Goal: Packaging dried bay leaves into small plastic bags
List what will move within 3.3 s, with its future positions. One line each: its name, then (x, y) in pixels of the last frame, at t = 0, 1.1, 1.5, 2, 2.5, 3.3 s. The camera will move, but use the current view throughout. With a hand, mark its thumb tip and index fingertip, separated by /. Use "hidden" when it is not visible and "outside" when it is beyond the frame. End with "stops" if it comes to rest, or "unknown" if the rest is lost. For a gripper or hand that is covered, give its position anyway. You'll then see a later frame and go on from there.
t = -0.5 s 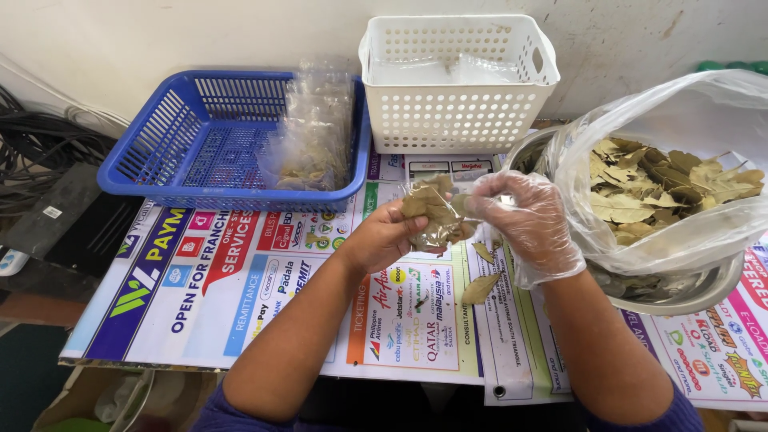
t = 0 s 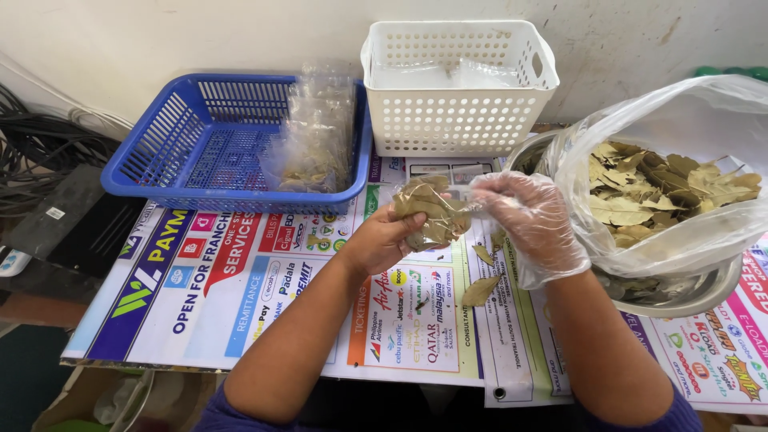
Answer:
left hand: (429, 215)/(443, 200) (427, 224)/(434, 198) (436, 225)/(443, 200) (442, 231)/(454, 208) (424, 218)/(440, 191) (422, 219)/(437, 191)
right hand: (466, 194)/(468, 195) (482, 183)/(467, 191) (485, 176)/(474, 190) (470, 196)/(445, 186) (634, 164)/(608, 152) (652, 130)/(661, 121)

